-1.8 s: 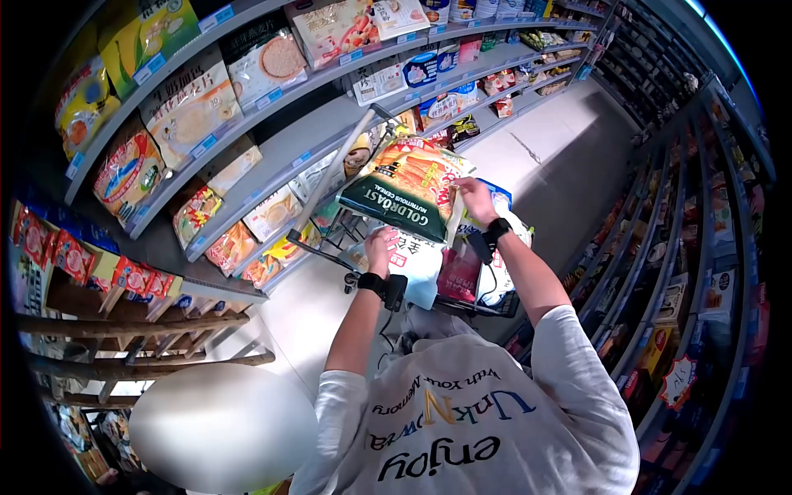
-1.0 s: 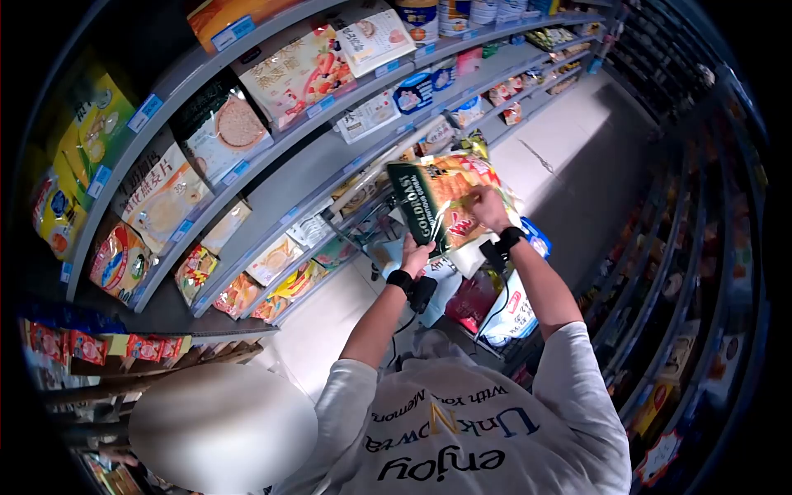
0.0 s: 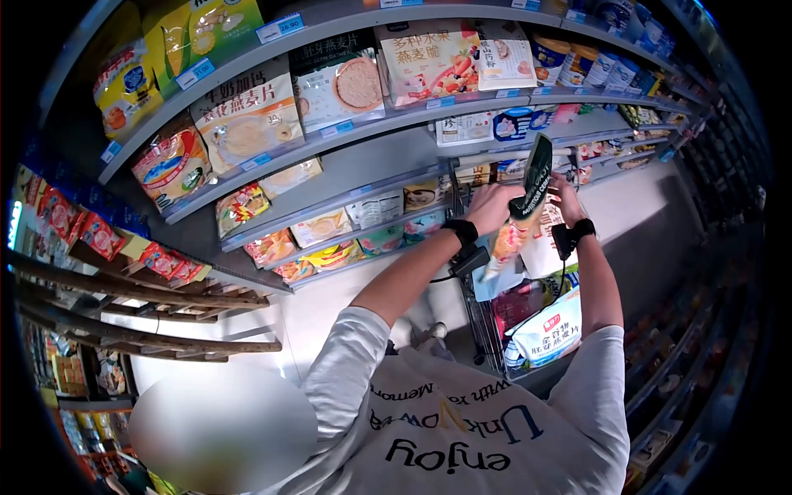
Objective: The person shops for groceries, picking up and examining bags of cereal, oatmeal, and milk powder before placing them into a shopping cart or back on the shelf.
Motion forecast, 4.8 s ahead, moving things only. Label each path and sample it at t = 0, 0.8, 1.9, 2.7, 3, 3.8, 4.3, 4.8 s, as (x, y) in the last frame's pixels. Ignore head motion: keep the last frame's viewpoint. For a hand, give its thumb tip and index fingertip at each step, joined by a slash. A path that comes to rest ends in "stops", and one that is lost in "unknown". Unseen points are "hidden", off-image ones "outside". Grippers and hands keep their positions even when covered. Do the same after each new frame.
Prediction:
green and orange Goldroast cereal bag: (522, 210) (380, 227) (385, 253) (353, 242) (349, 236) (345, 267) (274, 241) (233, 214)
left hand: (505, 201)/(522, 192) (333, 211)/(334, 200) (335, 246)/(338, 253) (309, 250)/(311, 252) (303, 243)/(307, 245) (310, 274)/(311, 278) (246, 260)/(249, 262) (206, 209)/(205, 209)
right hand: (553, 181)/(547, 170) (423, 228)/(425, 236) (435, 262)/(434, 259) (404, 242)/(404, 234) (401, 234)/(398, 225) (381, 265)/(377, 259) (306, 226)/(305, 224) (259, 188)/(261, 186)

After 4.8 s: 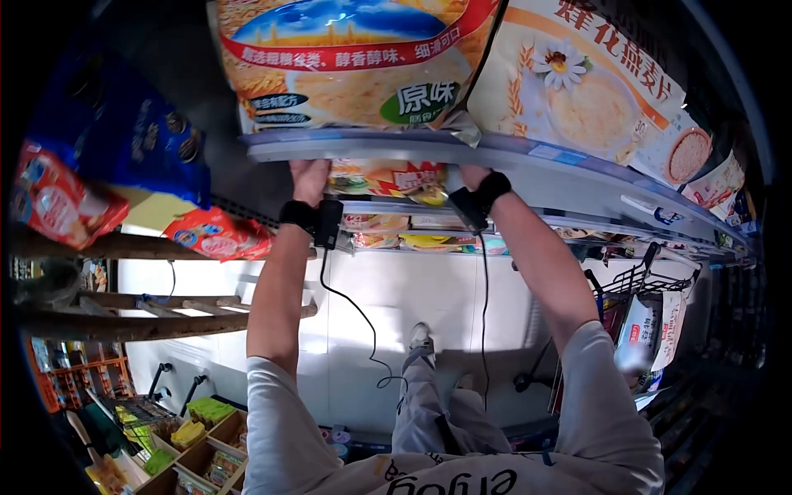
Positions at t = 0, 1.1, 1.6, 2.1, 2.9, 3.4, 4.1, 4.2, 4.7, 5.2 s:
green and orange Goldroast cereal bag: (390, 176) (376, 165) stops
white milk calcium oatmeal bag: (671, 327) (671, 327) (671, 330) (658, 325) (650, 320) (633, 313) (655, 312) (647, 305) (526, 342) (459, 390)
left hand: (337, 146)/(332, 144) (578, 340)/(574, 338) (639, 340)/(637, 335) (666, 354)/(659, 348) (646, 331)/(642, 328) (629, 321)/(622, 320) (643, 340)/(639, 332) (636, 334)/(633, 327) (475, 386)/(472, 382) (400, 429)/(398, 431)
right hand: (449, 152)/(446, 147) (606, 347)/(601, 342) (670, 337)/(673, 330) (674, 322)/(674, 319) (685, 322)/(687, 313) (673, 307)/(674, 302) (694, 317)/(691, 313) (688, 310)/(684, 309) (591, 336)/(582, 333) (526, 368)/(523, 364)

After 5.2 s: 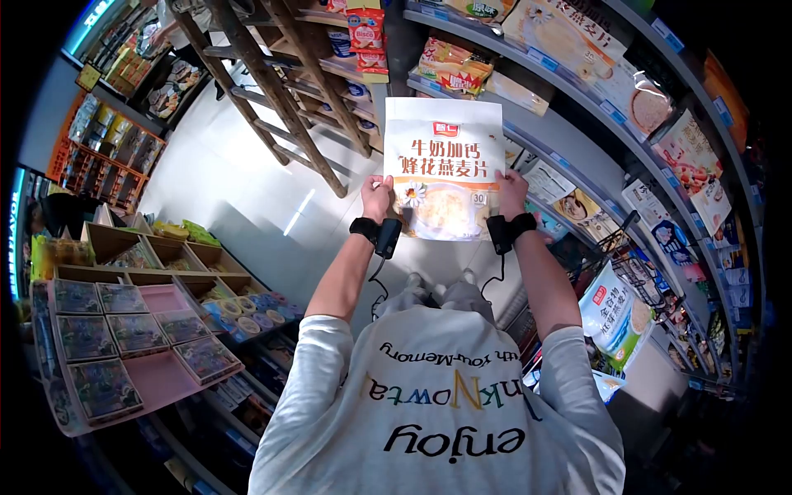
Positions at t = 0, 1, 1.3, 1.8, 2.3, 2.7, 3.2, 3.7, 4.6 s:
white milk calcium oatmeal bag: (444, 170) (529, 152) (524, 141) (516, 145) (503, 153) (519, 98) stops
left hand: (390, 173)/(386, 177) (484, 147)/(480, 149) (481, 138)/(476, 141) (473, 150)/(469, 154) (465, 146)/(460, 151) (492, 71)/(484, 74) (495, 83)/(487, 67) (490, 167)/(488, 165) (557, 271)/(557, 270)
right hand: (497, 168)/(496, 169) (575, 164)/(571, 164) (570, 145)/(566, 146) (562, 147)/(558, 148) (542, 153)/(544, 157) (562, 99)/(557, 101) (545, 104)/(546, 102) (529, 175)/(527, 172) (605, 328)/(607, 323)

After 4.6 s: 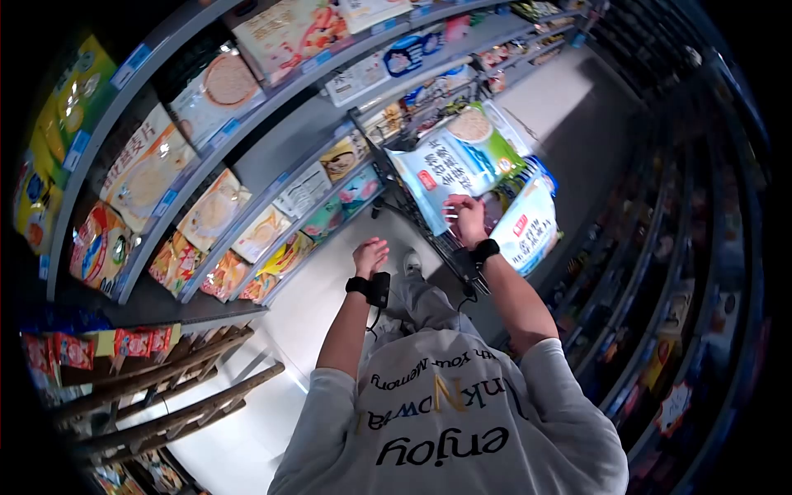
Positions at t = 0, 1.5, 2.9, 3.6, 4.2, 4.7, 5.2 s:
light blue and green whole grain oatmeal bag: (526, 229) (527, 215) (388, 219) (351, 212) (319, 203) (266, 157) (267, 162)
left hand: (376, 241)/(377, 237) (471, 227)/(470, 226) (346, 240)/(352, 239) (291, 236)/(299, 237) (276, 239)/(280, 242) (237, 200)/(241, 200) (228, 179)/(230, 176)
right hand: (456, 201)/(451, 196) (571, 196)/(572, 199) (461, 197)/(462, 203) (429, 188)/(432, 189) (384, 180)/(389, 190) (303, 126)/(304, 132) (296, 132)/(293, 126)

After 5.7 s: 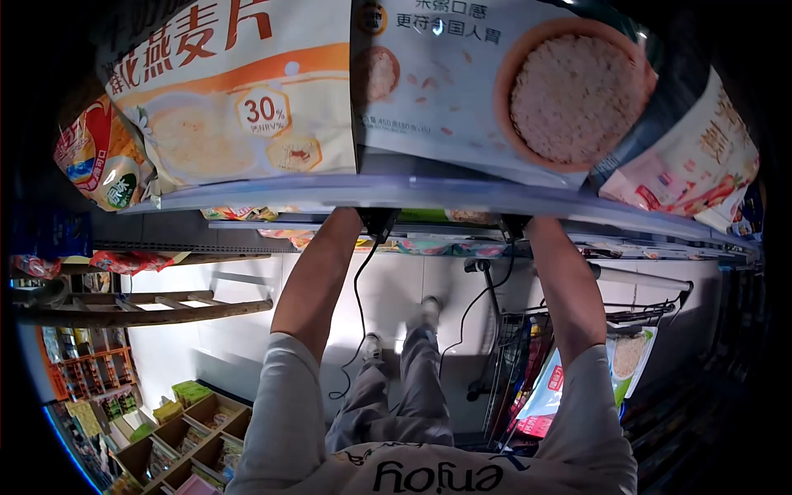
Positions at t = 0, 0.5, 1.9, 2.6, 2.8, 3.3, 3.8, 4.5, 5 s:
light blue and green whole grain oatmeal bag: (439, 215) (426, 216) (446, 180) stops
light blue and green whole grain oatmeal bag: (600, 374) (600, 374) (600, 374) (584, 377) (584, 375) (577, 378) (585, 389) (586, 447) (622, 461)
right hand: (509, 163)/(512, 152) (489, 167)/(493, 154) (571, 450)/(572, 444) (618, 352)/(621, 338) (621, 345)/(622, 334) (613, 351)/(617, 342) (633, 388)/(636, 383) (581, 474)/(582, 466) outside

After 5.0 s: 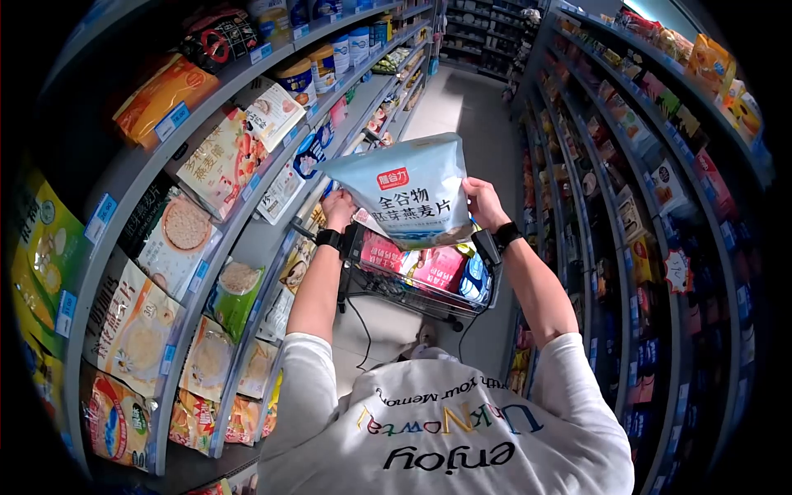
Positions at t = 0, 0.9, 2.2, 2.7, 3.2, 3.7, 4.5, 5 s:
light blue and green whole grain oatmeal bag: (406, 194) (412, 208) (260, 310) (240, 301) (243, 294) (242, 285) stops
left hand: (350, 189)/(351, 186) (358, 209)/(358, 211) (229, 329)/(232, 336) (219, 305)/(209, 310) (234, 298)/(220, 299) (254, 323)/(238, 315) (397, 261)/(397, 260) (420, 233)/(422, 235)
right hand: (464, 179)/(456, 183) (467, 202)/(461, 203) (261, 261)/(264, 263) (242, 277)/(235, 259) (242, 267)/(238, 262) (293, 283)/(285, 280) (459, 244)/(453, 243) (446, 189)/(441, 188)

